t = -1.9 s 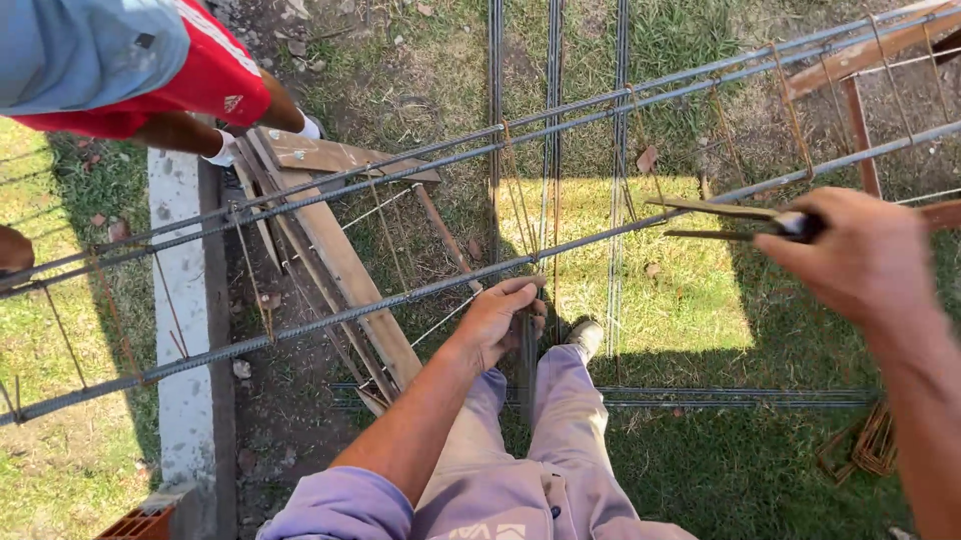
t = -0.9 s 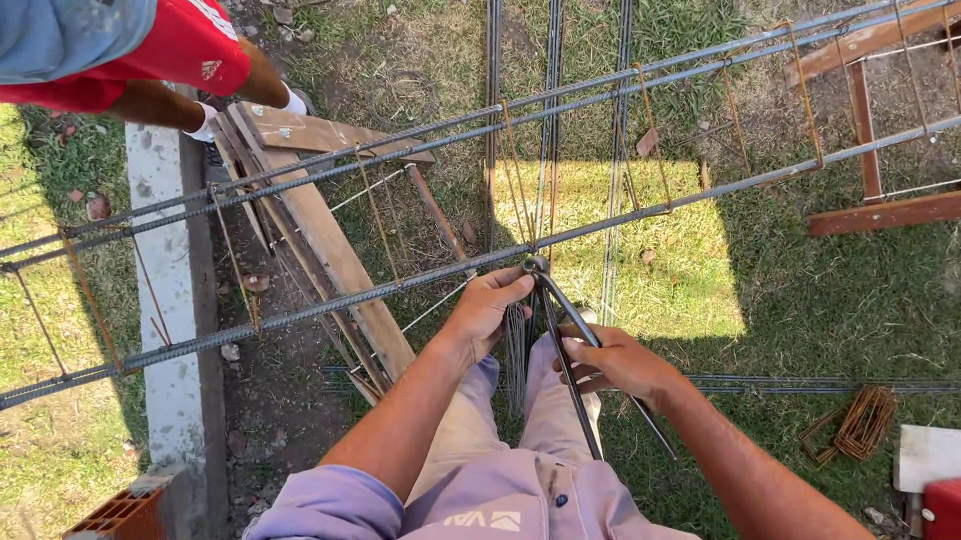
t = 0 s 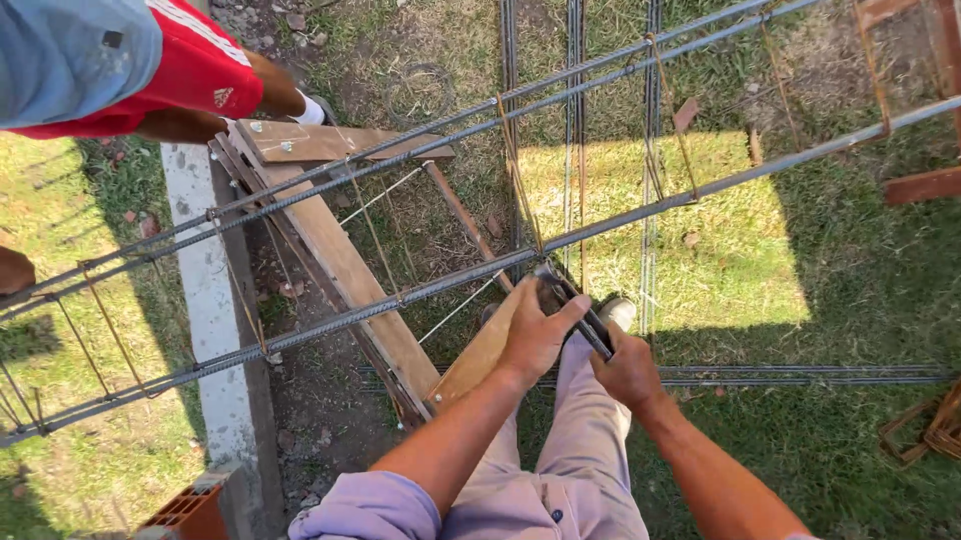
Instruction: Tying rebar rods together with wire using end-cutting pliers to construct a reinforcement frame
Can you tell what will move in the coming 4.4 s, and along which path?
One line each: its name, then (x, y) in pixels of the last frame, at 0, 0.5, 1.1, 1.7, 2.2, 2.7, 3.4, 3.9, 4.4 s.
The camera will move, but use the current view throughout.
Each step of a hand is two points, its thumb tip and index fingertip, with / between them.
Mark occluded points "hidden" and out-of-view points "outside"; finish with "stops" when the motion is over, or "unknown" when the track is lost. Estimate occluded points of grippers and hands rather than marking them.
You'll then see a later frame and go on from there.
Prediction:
end-cutting pliers: (581, 318) (581, 333) (570, 331) (553, 353) (559, 373) (576, 357) (776, 384) (826, 312) outside
bundle of tie wire: (547, 303) hidden hidden hidden hidden hidden (589, 367) (718, 403) (928, 402)
left hand: (584, 297)/(564, 294) (595, 276)/(586, 312) (616, 311)/(591, 321) (580, 329)/(570, 340) (589, 349)/(558, 361) (608, 321)/(594, 336) (619, 308)/(621, 348) (780, 355)/(792, 383) outside
right hand: (593, 353)/(598, 337) (584, 406)/(608, 411) (576, 414)/(586, 406) (536, 444)/(563, 451) (560, 465)/(563, 463) (597, 430)/(611, 416) (704, 457)/(721, 451) (788, 302)/(788, 308) outside

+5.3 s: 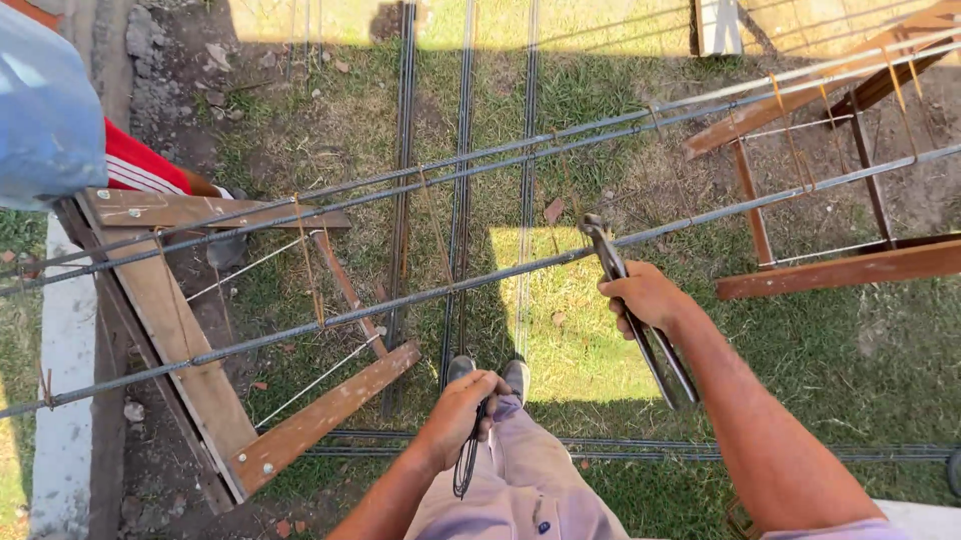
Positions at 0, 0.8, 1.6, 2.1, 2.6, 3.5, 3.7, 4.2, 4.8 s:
end-cutting pliers: (637, 307) (625, 308) (611, 327) (619, 269) (588, 257) (511, 287) (508, 302) (516, 299) (467, 267)
bundle of tie wire: (470, 442) (472, 419) (556, 429) (555, 402) (522, 409) (470, 421) (437, 445) (447, 336) (449, 324)
left hand: (494, 378)/(506, 394) (480, 361)/(491, 366) (550, 360)/(563, 374) (566, 383)/(572, 384) (514, 403)/(544, 428) (461, 384)/(480, 377) (440, 382)/(453, 376) (446, 304)/(447, 278) (449, 291)/(457, 304)
right hand: (606, 286)/(607, 290) (609, 291)/(608, 291) (583, 333)/(582, 338) (590, 268)/(591, 270) (560, 249)/(569, 251) (476, 291)/(483, 293) (478, 297)/(481, 298) (488, 288)/(484, 287) (443, 243)/(435, 256)

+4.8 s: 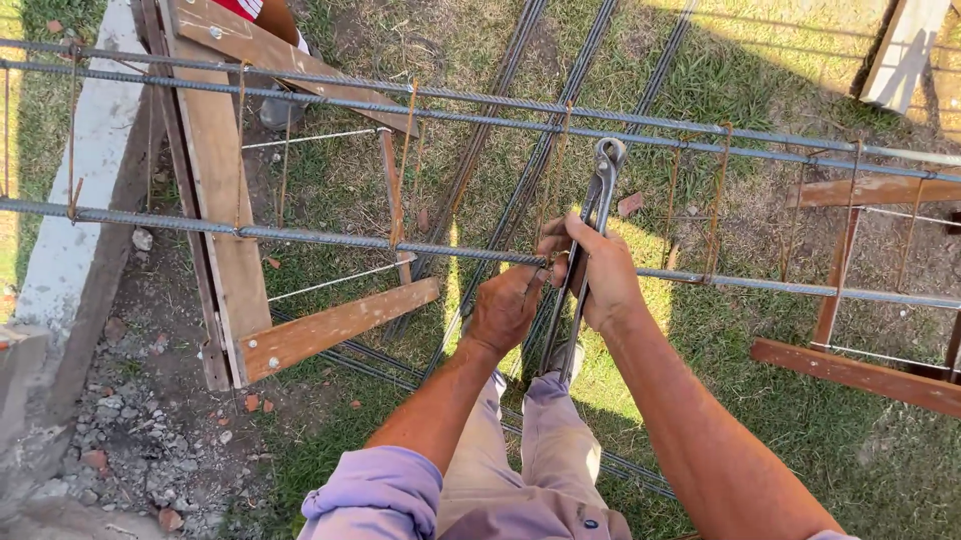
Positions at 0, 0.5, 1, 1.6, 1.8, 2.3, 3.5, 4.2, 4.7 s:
end-cutting pliers: (583, 252) (570, 282) (588, 285) (593, 281) (586, 288) (583, 296) (575, 294) (577, 290) (563, 280)
bundle of tie wire: (526, 300) (530, 309) (528, 310) (533, 284) (532, 284) (530, 284) (531, 288) (517, 319) hidden
left hand: (542, 266)/(542, 282) (540, 273)/(535, 281) (553, 270)/(531, 284) (547, 265)/(532, 288) (546, 262)/(532, 289) (544, 268)/(530, 291) (549, 268)/(536, 289) (529, 293)/(531, 268) (537, 288)/(553, 294)
right hand: (567, 214)/(550, 225) (549, 294)/(557, 288) (577, 296)/(592, 292) (563, 268)/(553, 259) (563, 263)/(548, 243) (572, 256)/(555, 248) (552, 257)/(552, 252) (539, 272)/(552, 266) (532, 265)/(539, 261)

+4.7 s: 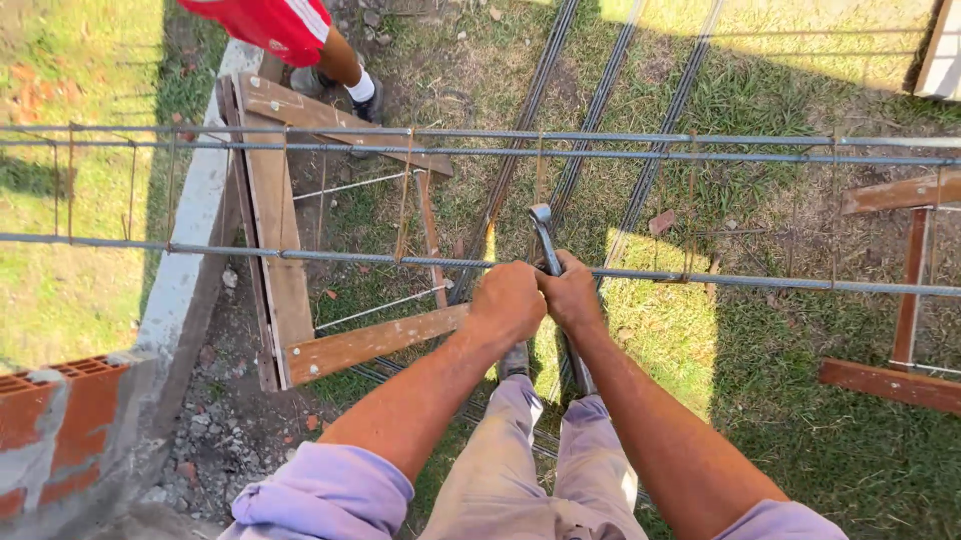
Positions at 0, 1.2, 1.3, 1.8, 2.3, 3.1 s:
end-cutting pliers: (559, 285) (600, 308) (609, 346) (556, 378) (549, 369) (547, 332)
left hand: (525, 288)/(543, 295) (519, 289)/(531, 281) (521, 294)/(534, 284) (521, 296)/(531, 285) (521, 298)/(532, 284) (573, 325)/(551, 319)
right hand: (528, 271)/(536, 269) (578, 326)/(576, 344) (595, 372)/(587, 389) (550, 395)/(544, 368) (540, 387)/(542, 357) (541, 371)/(557, 360)

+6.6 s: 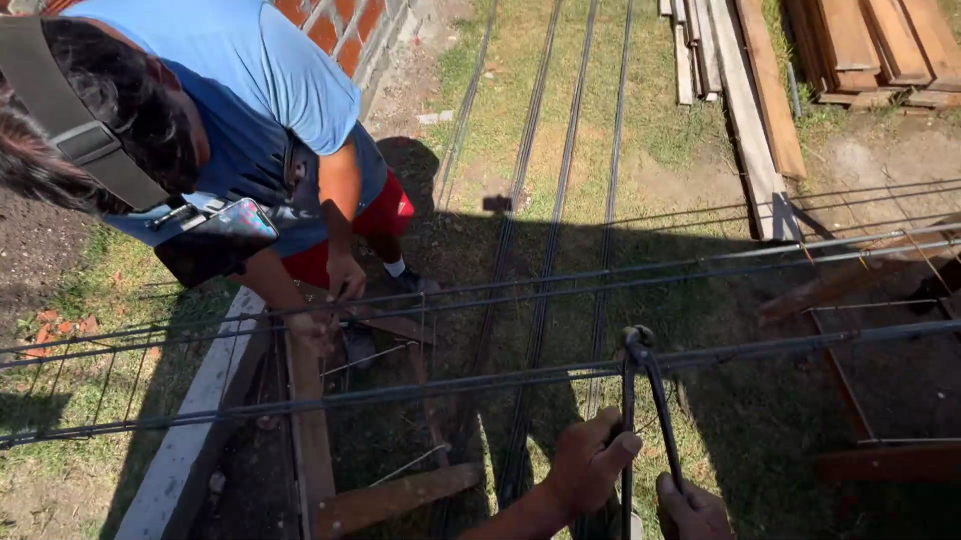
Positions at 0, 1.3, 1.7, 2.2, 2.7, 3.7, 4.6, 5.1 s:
end-cutting pliers: (646, 428) (699, 480) (699, 472) (747, 477) (785, 401) (671, 404) (675, 395) (677, 394)
bundle of tie wire: hidden outside (572, 533) (576, 506) (592, 525) (578, 433) (621, 385) (624, 381)
left hand: (638, 435)/(617, 448) (651, 473)/(642, 509) (605, 487)/(606, 502) (632, 485)/(645, 514) (641, 482)/(627, 513) (584, 412)/(590, 406) (629, 365)/(634, 376) (634, 355)/(632, 381)
right hand: (661, 475)/(672, 511) (674, 444)/(677, 450) (665, 451)/(670, 453) (736, 430)/(742, 435) (751, 386)/(755, 387) (644, 368)/(643, 377) stops

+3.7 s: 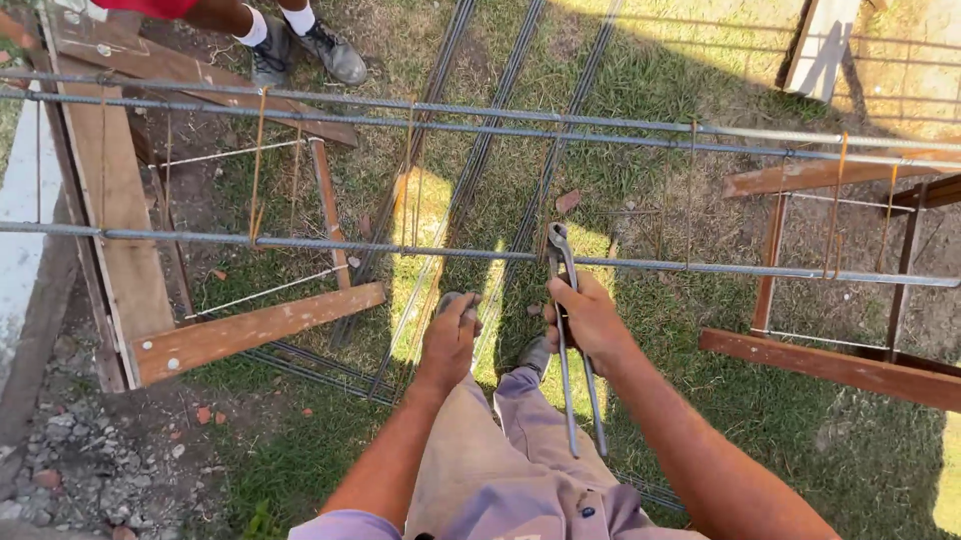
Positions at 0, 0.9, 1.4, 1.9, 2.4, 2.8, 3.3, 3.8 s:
end-cutting pliers: (571, 330) (578, 326) (582, 324) (586, 245) (581, 304) (587, 280) (601, 289) (598, 280)
bundle of tie wire: (458, 330) (524, 288) (527, 288) (530, 283) (530, 285) (530, 285) (528, 284) (538, 274)
left hand: (470, 309)/(482, 299) (540, 268)/(544, 278) (549, 260)/(538, 287) (551, 265)/(536, 282) (548, 268)/(539, 267) (548, 268)/(541, 257) (556, 267)/(541, 258) (554, 261)/(540, 267)
right hand: (555, 280)/(551, 288) (557, 279)/(554, 285) (560, 279)/(556, 284) (565, 211)/(555, 207) (551, 299)/(555, 297) (567, 274)/(577, 282) (575, 283)/(582, 285) (561, 266)/(558, 251)

